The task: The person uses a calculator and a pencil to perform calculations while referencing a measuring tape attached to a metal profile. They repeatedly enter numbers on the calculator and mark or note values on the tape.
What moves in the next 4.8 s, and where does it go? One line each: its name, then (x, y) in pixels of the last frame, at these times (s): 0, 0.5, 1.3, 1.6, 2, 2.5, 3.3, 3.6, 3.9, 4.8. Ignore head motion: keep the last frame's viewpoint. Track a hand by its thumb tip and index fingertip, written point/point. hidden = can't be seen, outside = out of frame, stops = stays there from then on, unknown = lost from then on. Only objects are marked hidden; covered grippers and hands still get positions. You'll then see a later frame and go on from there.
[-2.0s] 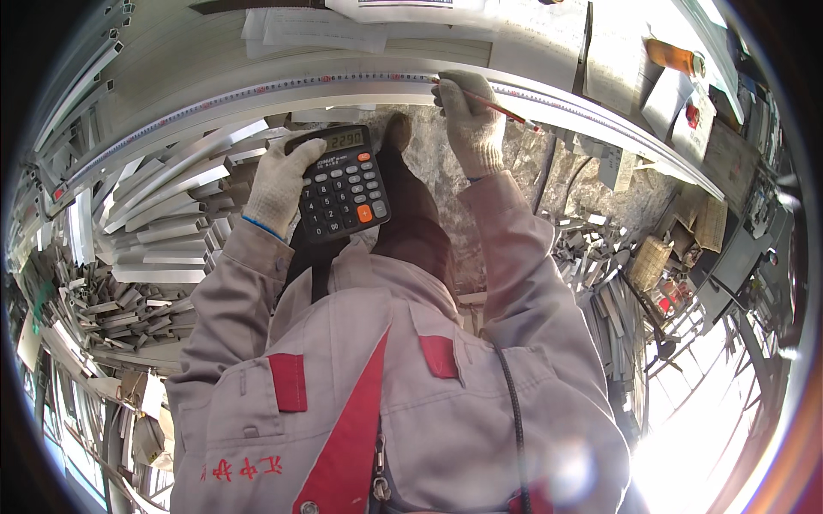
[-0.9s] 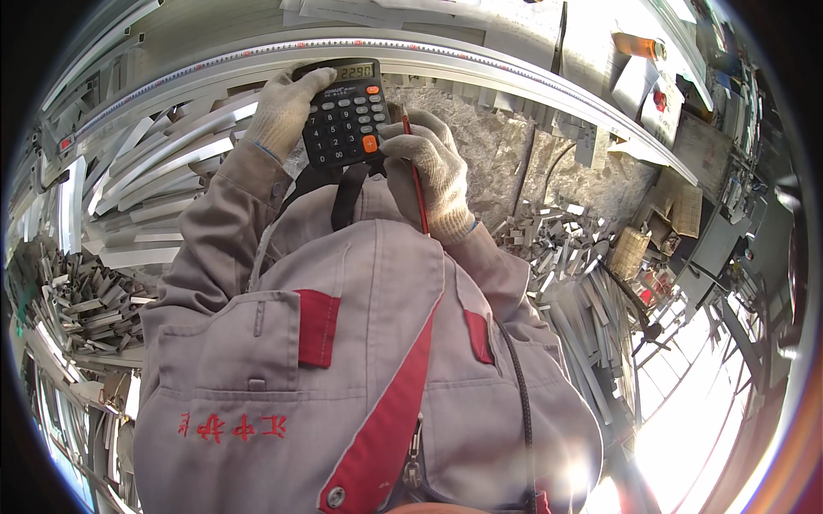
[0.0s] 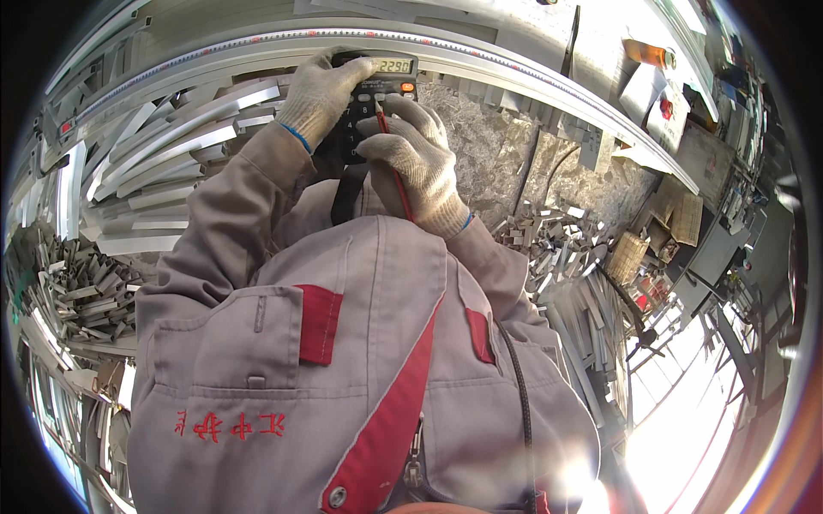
black desktop calculator: (368, 109) (371, 98) (368, 108) (384, 111) (403, 108) (422, 117) (428, 113) (426, 118) (425, 121) (423, 128)
red pencil with eraser: (396, 172) (387, 173) (435, 187) (493, 192) (551, 150) (560, 93) (518, 51) (496, 36) stops
left hand: (373, 61)/(376, 59) (367, 54)/(369, 52) (362, 63)/(357, 61) (380, 65)/(373, 65) (397, 66)/(390, 63) (411, 79)/(408, 78) (422, 78)/(419, 76) (420, 83)/(414, 82) (419, 86)/(412, 86) (416, 94)/(410, 94)
right hand: (373, 160)/(367, 152) (363, 175)/(357, 163) (425, 154)/(418, 153) (479, 157)/(481, 138) (526, 111)/(518, 92) (529, 73)/(529, 66) (481, 46)/(477, 45) (463, 37)/(463, 39) (462, 36)/(461, 37) (456, 40)/(453, 38)

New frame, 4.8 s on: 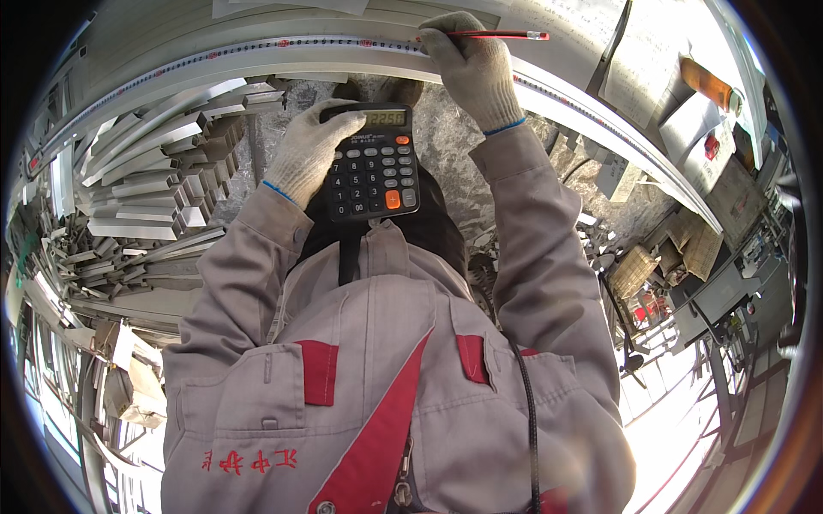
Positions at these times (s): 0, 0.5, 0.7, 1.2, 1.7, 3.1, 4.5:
black desktop calculator: (369, 162) (366, 164) (364, 163) (360, 163) (357, 161) (382, 147) (375, 124)
red pencil with eraser: (484, 35) (488, 39) (488, 48) (480, 59) (492, 68) (441, 223) (448, 218)
left hand: (361, 117)/(360, 111) (354, 118)/(354, 113) (350, 118)/(352, 112) (351, 119)/(355, 113) (346, 116)/(347, 109) (383, 82)/(386, 76) (368, 69)/(369, 67)
right hand: (426, 35)/(425, 30) (428, 35)/(429, 31) (428, 37)/(429, 33) (425, 44)/(428, 39) (435, 45)/(440, 42) (413, 191)/(409, 190) (435, 184)/(430, 182)

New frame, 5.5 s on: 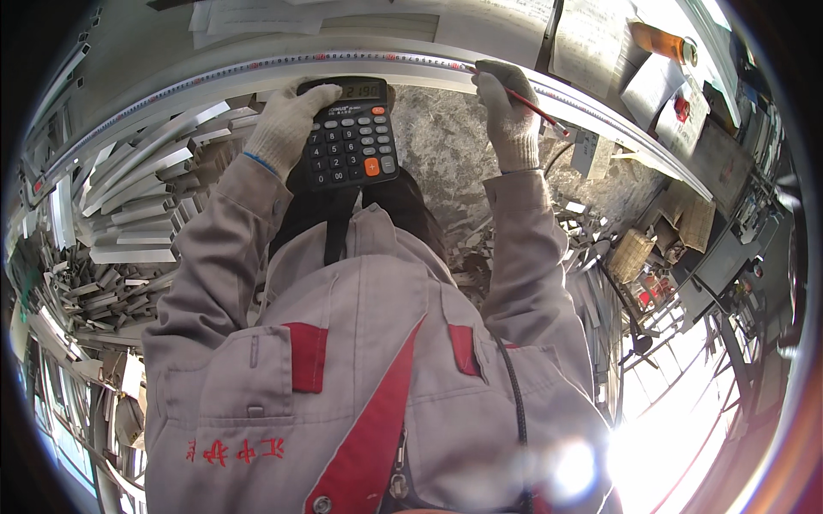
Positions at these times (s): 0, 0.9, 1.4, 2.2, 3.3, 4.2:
black desktop calculator: (348, 134) (364, 129) (361, 131) (355, 135) (352, 156) (352, 155)
red pencil with eraser: (523, 102) (531, 71) (522, 68) (502, 58) (463, 39) (461, 40)
left hand: (336, 86)/(340, 84) (354, 82)/(355, 83) (351, 83)/(353, 85) (344, 90)/(352, 88) (346, 112)/(343, 108) (345, 110)/(343, 109)
right hand: (481, 76)/(478, 67) (490, 57)/(486, 55) (479, 55)/(474, 53) (455, 52)/(452, 51) (413, 40)/(413, 40) (410, 43)/(412, 42)

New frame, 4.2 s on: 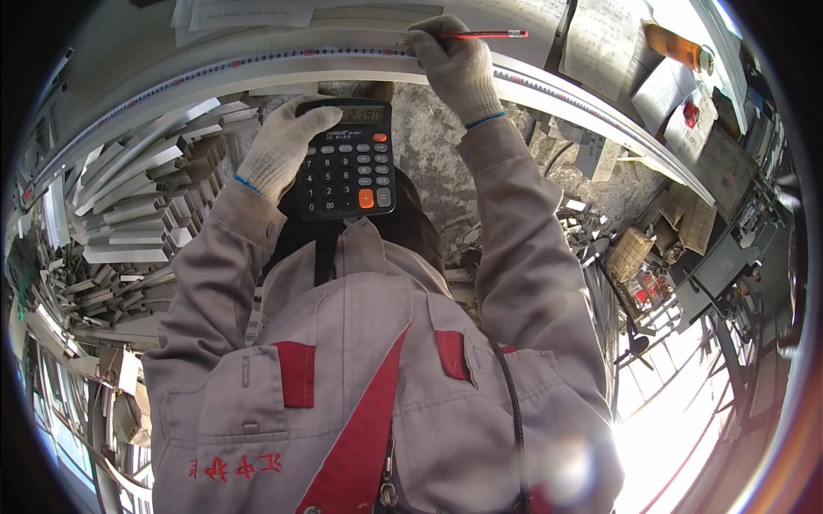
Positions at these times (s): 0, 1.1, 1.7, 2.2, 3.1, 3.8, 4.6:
black desktop calculator: (345, 159) (317, 142) (304, 153) (303, 159) (305, 147) (308, 155) (317, 150)
red pencil with eraser: (467, 35) (407, 220) (357, 229) (343, 241) (314, 254) (416, 244) (393, 246)
left hand: (337, 110)/(336, 108) (306, 92)/(307, 86) (294, 99)/(299, 89) (304, 106)/(307, 94) (285, 100)/(292, 89) (289, 106)/(292, 98) (304, 101)/(305, 90)
right hand: (410, 36)/(413, 35) (377, 176)/(369, 178) (339, 197)/(327, 198) (313, 219)/(301, 221) (301, 238)/(282, 242) (386, 203)/(383, 201) (382, 207)/(369, 207)

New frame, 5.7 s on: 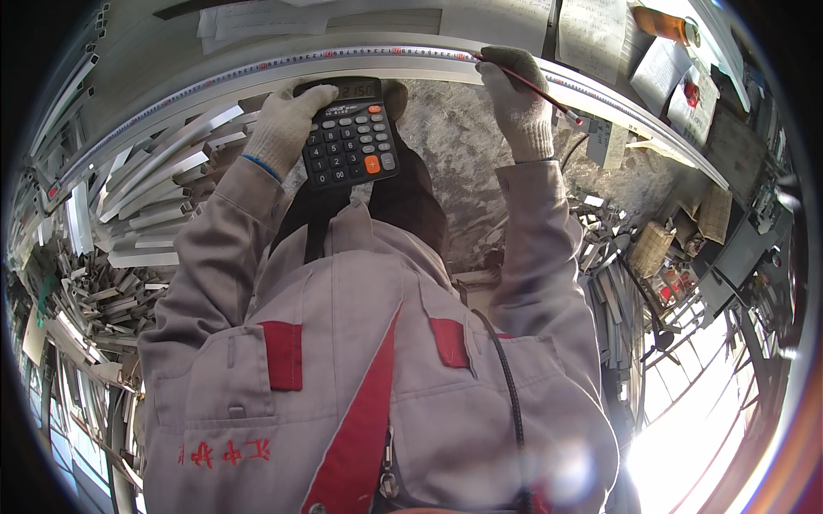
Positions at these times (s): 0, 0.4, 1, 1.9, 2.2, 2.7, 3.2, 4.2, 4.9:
black desktop calculator: (346, 134) (349, 131) (356, 141) (357, 151) (354, 153) (349, 153) (347, 158) (317, 157) (284, 154)
red pencil with eraser: (530, 86) (522, 56) (490, 36) (487, 38) (489, 37) (486, 57) (473, 56) (522, 118) (524, 206)
left hand: (333, 87)/(332, 83) (336, 83)/(334, 82) (348, 95)/(350, 88) (352, 107)/(350, 103) (349, 109)/(348, 105) (341, 109)/(338, 105) (337, 116)/(338, 111) (295, 116)/(300, 107) (245, 135)/(255, 125)
right hand: (481, 63)/(483, 54) (475, 49)/(474, 44) (442, 39)/(442, 39) (442, 40)/(447, 39) (444, 39)/(448, 40) (436, 48)/(438, 42) (430, 44)/(433, 40) (482, 85)/(477, 73) (504, 173)/(501, 161)

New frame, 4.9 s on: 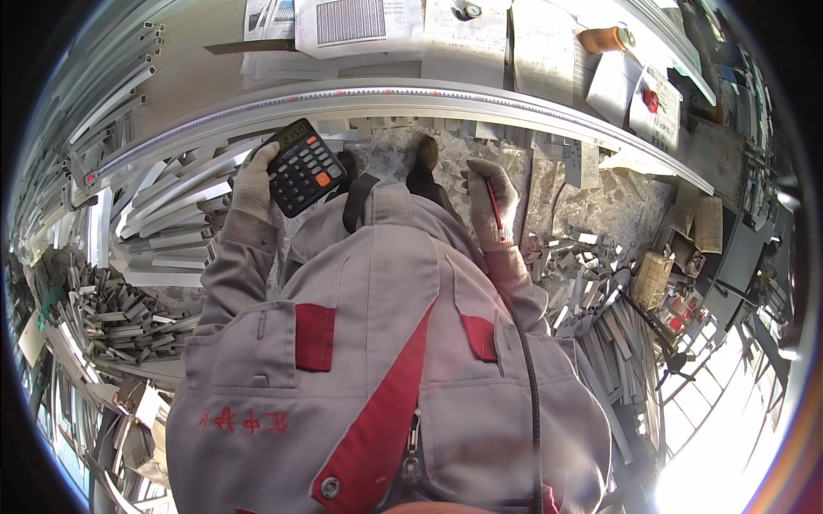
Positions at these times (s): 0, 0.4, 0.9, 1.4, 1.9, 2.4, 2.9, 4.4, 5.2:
black desktop calculator: (302, 167) (344, 176) (389, 148) (437, 138) (423, 139) (434, 119) (415, 102) (406, 146) (409, 153)
red pencil with eraser: (492, 200) (554, 168) (561, 155) (517, 197) (493, 204) (463, 198) (448, 197) (528, 122) (512, 85)
left hand: (274, 147)/(282, 142) (308, 158)/(314, 155) (357, 119)/(356, 114) (419, 87)/(420, 84) (414, 88)/(411, 83) (432, 80)/(430, 75) (394, 58)/(391, 54) (397, 108)/(390, 108) (397, 117)/(394, 116)
right hand: (472, 175)/(469, 165) (531, 140)/(527, 131) (529, 133)/(527, 124) (492, 176)/(493, 175) (468, 189)/(468, 185) (435, 197)/(433, 184) (423, 192)/(415, 185) (497, 109)/(494, 104) (482, 84)/(478, 85)

